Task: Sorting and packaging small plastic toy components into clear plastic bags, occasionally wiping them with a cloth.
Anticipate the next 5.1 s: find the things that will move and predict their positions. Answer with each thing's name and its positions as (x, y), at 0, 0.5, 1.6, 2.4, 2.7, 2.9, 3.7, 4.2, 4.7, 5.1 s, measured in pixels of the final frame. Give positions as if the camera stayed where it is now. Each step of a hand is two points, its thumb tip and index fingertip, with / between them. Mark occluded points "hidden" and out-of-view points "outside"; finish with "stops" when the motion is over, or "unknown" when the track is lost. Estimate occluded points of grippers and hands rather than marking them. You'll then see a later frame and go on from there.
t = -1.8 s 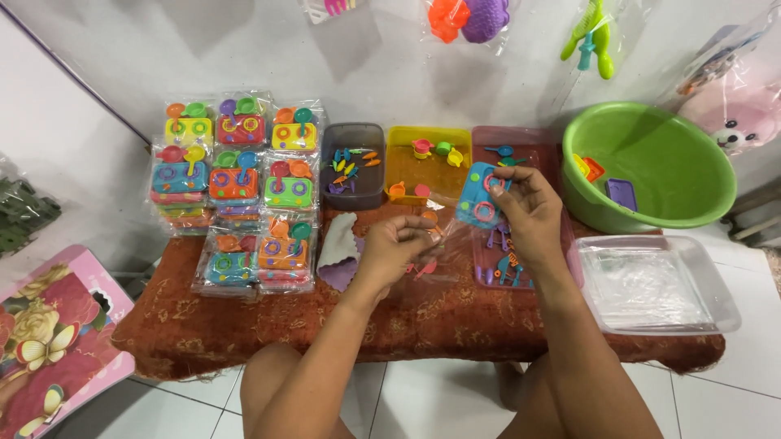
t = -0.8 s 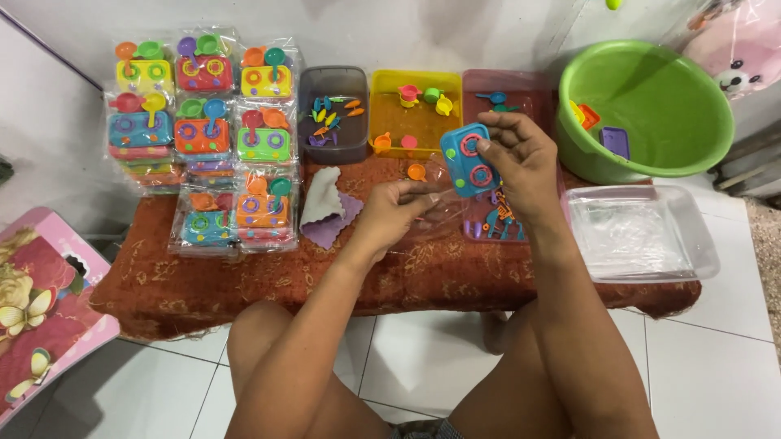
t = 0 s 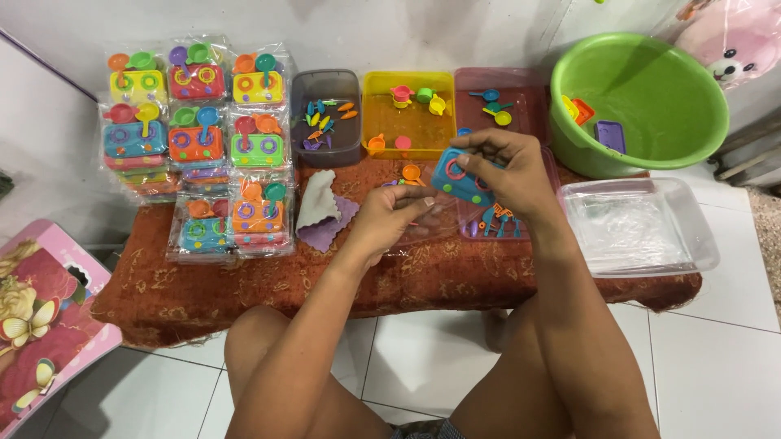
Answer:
blue toy stove: (464, 178) (447, 180) (425, 176) (416, 183) (423, 180) (428, 176) (433, 190) (433, 211) (436, 227) (409, 229)
clear plastic bag: (423, 219) (421, 222) (418, 203) (415, 197) (421, 192) (427, 187) (432, 193) (434, 198) (433, 197) (401, 188)
left hand: (435, 205)/(433, 195) (437, 200)/(435, 192) (403, 165)/(410, 167) (400, 167)/(409, 164) (415, 174)/(410, 152) (430, 213)/(411, 164) (410, 227)/(411, 219) (408, 240)/(407, 229) (430, 234)/(393, 193) (434, 236)/(409, 191)
right hand: (461, 161)/(458, 143) (449, 167)/(446, 150) (438, 173)/(441, 150) (431, 180)/(434, 169) (432, 172)/(437, 171) (445, 165)/(447, 167) (452, 175)/(460, 177) (455, 171)/(460, 170) (440, 158)/(447, 162) (389, 177)/(397, 177)

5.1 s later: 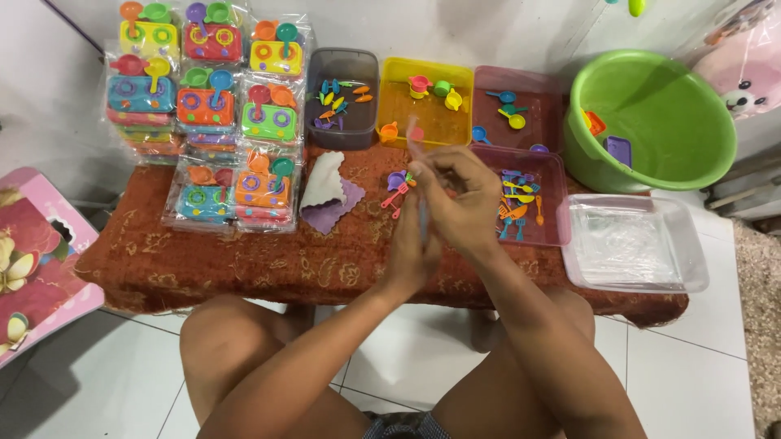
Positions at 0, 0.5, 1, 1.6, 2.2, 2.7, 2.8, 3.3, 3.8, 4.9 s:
blue toy stove: (423, 219) (371, 201) (361, 208) (373, 229) (397, 255) (405, 259) (405, 259) (410, 257) (422, 251) (427, 219)
clear plastic bag: (420, 177) (359, 139) (352, 146) (376, 169) (422, 201) (432, 210) (432, 210) (434, 209) (433, 200) (446, 164)
pair of orange toy carrots: (416, 182) (416, 182) (417, 174) (418, 165) (498, 146) (483, 163) (478, 160) (464, 174) (450, 189) (466, 166)
left hand: (445, 230)/(425, 181) (351, 156)/(362, 143) (341, 154)/(360, 143) (368, 167)/(387, 164) (418, 208)/(429, 206) (431, 212)/(439, 212) (433, 215)/(441, 213) (440, 218)/(449, 213) (430, 204)/(434, 188) (425, 225)/(428, 207)
right hand: (412, 164)/(419, 164) (430, 191)/(427, 188) (420, 195)/(421, 188) (440, 167)/(435, 156) (501, 140)/(512, 127) (480, 159)/(489, 142) (475, 161)/(481, 145) (460, 177)/(460, 162) (467, 156)/(485, 106) (475, 143)/(465, 127)

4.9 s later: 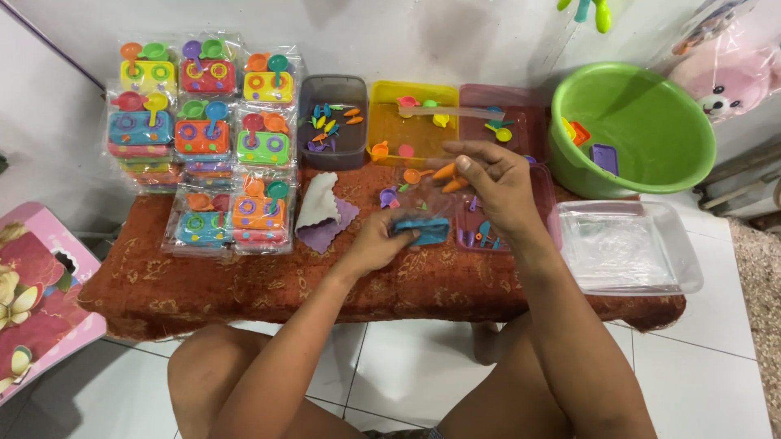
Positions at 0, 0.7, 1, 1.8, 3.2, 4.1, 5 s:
blue toy stove: (420, 230) (422, 232) (422, 231) (414, 223) (358, 181) (393, 223) (398, 256)
clear plastic bag: (434, 177) (424, 164) (421, 165) (417, 151) (365, 109) (404, 143) (402, 214)
pair of orange toy carrots: (449, 178) (425, 188) (428, 198) (427, 210) (360, 182) (398, 223) (402, 258)
pair of green toy vegetables: (422, 206) (422, 206) hidden hidden (402, 188) (464, 143) (422, 205)
left hand: (418, 237)/(421, 219) (422, 235)/(427, 215) (420, 236)/(428, 213) (399, 215)/(419, 198) (354, 168)/(359, 163) (390, 202)/(394, 205) (394, 187)/(401, 179)
right hand: (458, 157)/(449, 142) (442, 170)/(436, 152) (437, 176)/(431, 160) (428, 183)/(425, 175) (411, 187)/(410, 187) (476, 143)/(477, 136) (435, 201)/(433, 195)

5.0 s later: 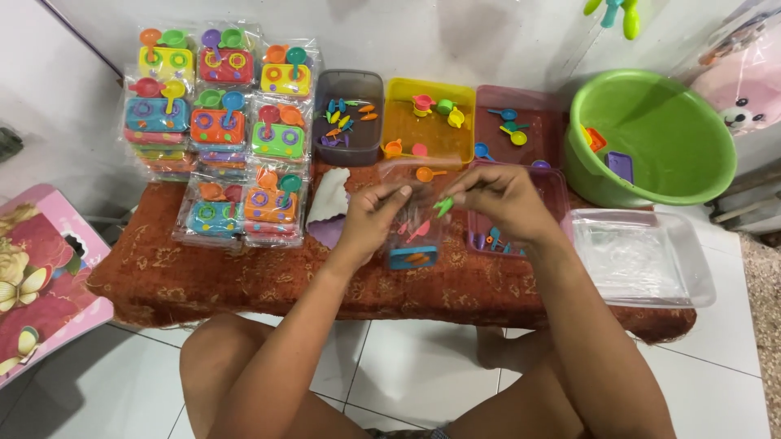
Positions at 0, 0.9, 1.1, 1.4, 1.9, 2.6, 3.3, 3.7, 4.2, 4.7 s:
blue toy stove: (414, 256) (413, 252) (415, 250) (415, 250) (417, 249) (413, 231) (438, 222) (442, 228) (439, 217) (437, 207)
clear plastic bag: (420, 213) (429, 216) (430, 217) (431, 217) (431, 218) (429, 193) (467, 167) (478, 163) (453, 144) (441, 126)
pair of orange toy carrots: (417, 259) hidden hidden hidden hidden hidden (442, 227) (447, 230) (445, 219) (445, 207)
pair of green toy vegetables: (443, 206) (441, 176) (444, 177) (451, 175) (433, 198) (425, 174) (472, 140) (461, 160) (437, 198) (433, 194)
left hand: (414, 186)/(421, 178) (431, 205)/(434, 174) (436, 205)/(437, 172) (441, 210)/(444, 171) (437, 214)/(439, 176) (421, 193)/(428, 148) (430, 237)/(440, 213) (436, 231)/(443, 214) (435, 218)/(441, 196) (417, 200)/(438, 181)
right hand: (455, 202)/(454, 196) (453, 176)/(453, 167) (456, 175)/(454, 167) (463, 174)/(460, 167) (441, 195)/(439, 188) (424, 208)/(421, 189) (465, 174)/(457, 159) (477, 156)/(463, 143) (460, 186)/(458, 172) (451, 183)/(451, 187)

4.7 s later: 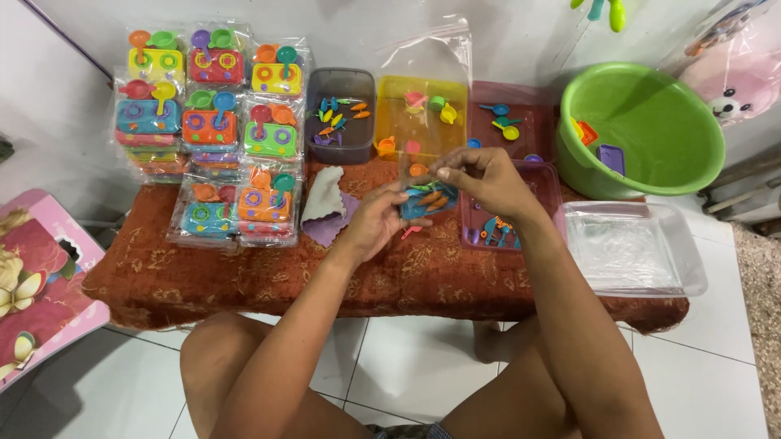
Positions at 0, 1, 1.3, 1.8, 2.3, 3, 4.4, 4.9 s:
clear plastic bag: (428, 119) (426, 108) (423, 111) (432, 114) (449, 113) (444, 119) (450, 114) (452, 128)
left hand: (407, 194)/(427, 175) (402, 184)/(414, 170) (405, 184)/(416, 170) (409, 184)/(418, 173) (415, 188)/(422, 178) (409, 182)/(415, 174) (411, 180)/(414, 164) (407, 183)/(411, 166)
right hand: (439, 176)/(440, 180) (430, 174)/(435, 175) (428, 168)/(432, 171) (427, 174)/(431, 165) (429, 167)/(434, 159) (433, 164)/(437, 152) (431, 177)/(436, 173) (425, 178)/(423, 167)

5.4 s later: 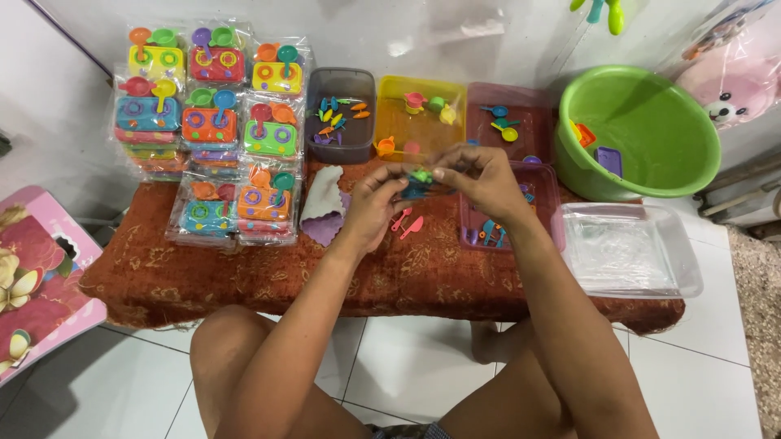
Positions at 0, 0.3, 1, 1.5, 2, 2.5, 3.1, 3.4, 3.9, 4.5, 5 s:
blue toy stove: (422, 187) (429, 186) (423, 186) (420, 184) (423, 184) (429, 179) (411, 202) (360, 176) (359, 196) (398, 217) (408, 214)
clear plastic bag: (439, 107) (448, 111) (451, 121) (443, 117) (454, 125) (424, 146) (403, 160) (344, 135) (355, 159) (400, 166) (414, 177)
pair of orange toy carrots: hidden hidden hidden hidden hidden (434, 183) (421, 201) (399, 204) (360, 209) hidden hidden
pair of green toy vegetables: (421, 176) (425, 179) (424, 180) (422, 175) (426, 182) (430, 188) (413, 208) (391, 208) (354, 206) hidden hidden
bunch of pink toy utensils: (406, 223) (406, 223) (406, 223) (406, 223) (406, 223) (406, 223) (406, 223) (406, 223) (384, 215) (421, 189) (417, 191)
left hand: (407, 181)/(412, 170) (413, 184)/(416, 170) (410, 181)/(415, 169) (406, 179)/(409, 170) (412, 178)/(413, 163) (403, 172)/(410, 160) (375, 146)/(386, 130) (347, 138)/(359, 129) (350, 148)/(357, 139) (394, 180)/(389, 141) (402, 173)/(409, 156)
right hand: (434, 176)/(440, 171) (428, 187)/(433, 177) (433, 170)/(434, 170) (437, 173)/(440, 161) (427, 174)/(436, 166) (437, 172)/(437, 147) (421, 180)/(421, 168) (411, 207)/(406, 202) (398, 225)/(397, 221) (439, 191)/(440, 181) (426, 202)/(427, 186)

